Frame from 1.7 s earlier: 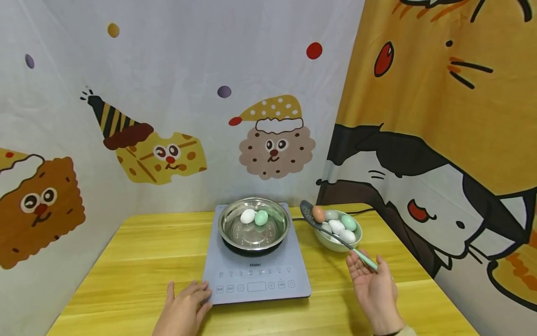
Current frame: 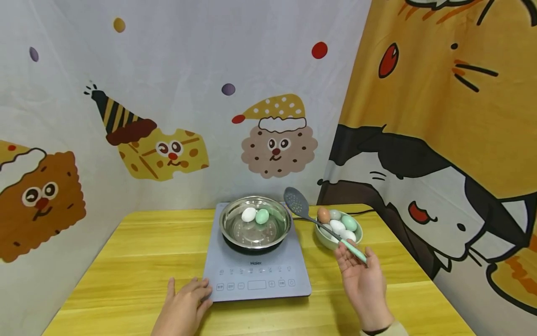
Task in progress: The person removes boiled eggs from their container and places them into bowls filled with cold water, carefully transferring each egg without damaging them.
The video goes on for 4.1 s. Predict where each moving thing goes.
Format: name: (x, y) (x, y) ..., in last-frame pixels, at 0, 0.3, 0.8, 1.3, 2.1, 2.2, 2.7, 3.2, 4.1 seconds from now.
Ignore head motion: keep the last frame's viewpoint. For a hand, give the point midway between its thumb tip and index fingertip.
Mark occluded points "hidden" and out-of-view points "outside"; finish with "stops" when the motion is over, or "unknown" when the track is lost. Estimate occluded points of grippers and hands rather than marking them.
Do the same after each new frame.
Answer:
gray slotted spoon with mint handle: (322, 227) (298, 214) (287, 225) (277, 246) (277, 249) (280, 247) (294, 240) (299, 241) (328, 246)
mint green egg: (262, 217) (262, 217) (262, 217) (251, 240) (249, 240) (249, 239) (245, 234) (252, 233) (279, 231)
right hand: (359, 242) (319, 231) (298, 245) (296, 268) (298, 271) (303, 265) (323, 238) (333, 242) (369, 251)

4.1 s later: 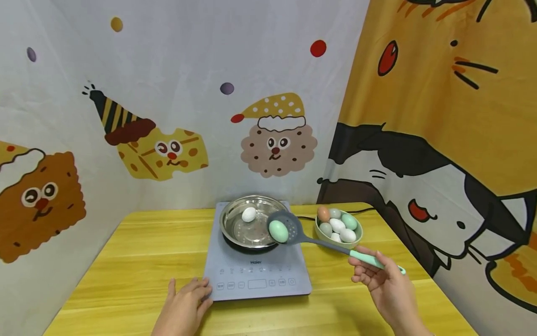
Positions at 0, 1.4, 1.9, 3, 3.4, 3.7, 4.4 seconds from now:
gray slotted spoon with mint handle: (327, 245) (364, 251) (348, 240) (277, 222) (272, 239) (277, 241) (286, 242)
mint green egg: (279, 231) (335, 232) stops
white egg: (248, 215) (248, 215) (248, 215) (239, 220) (241, 235) stops
right hand: (368, 250) (409, 255) (389, 245) (288, 234) (291, 251) (300, 255) (314, 243)

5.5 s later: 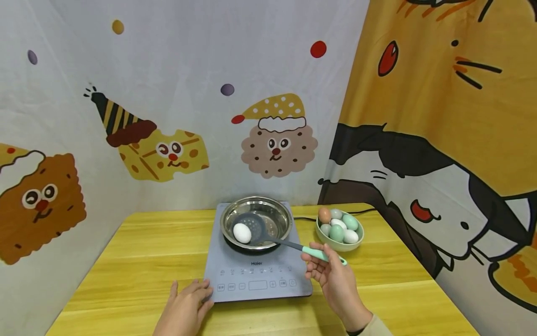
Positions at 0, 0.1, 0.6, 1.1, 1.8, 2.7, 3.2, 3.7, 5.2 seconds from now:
gray slotted spoon with mint handle: (285, 243) (285, 243) (286, 243) (289, 243) (301, 243) (347, 231) (380, 232) (381, 230) (392, 255)
white egg: (242, 232) (242, 232) (242, 233) (244, 234) (254, 232) (301, 212) (345, 214) (343, 221) (343, 221)
right hand: (320, 244) (320, 244) (320, 244) (323, 245) (335, 244) (384, 236) (406, 244) (397, 248) (404, 263)

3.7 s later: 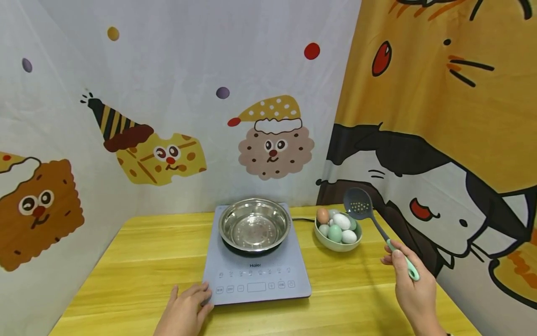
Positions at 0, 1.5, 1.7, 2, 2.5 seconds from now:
gray slotted spoon with mint handle: (378, 229) (391, 254) (394, 255) (400, 254) hidden
right hand: (395, 246) (403, 262) (414, 277) (436, 273) unknown

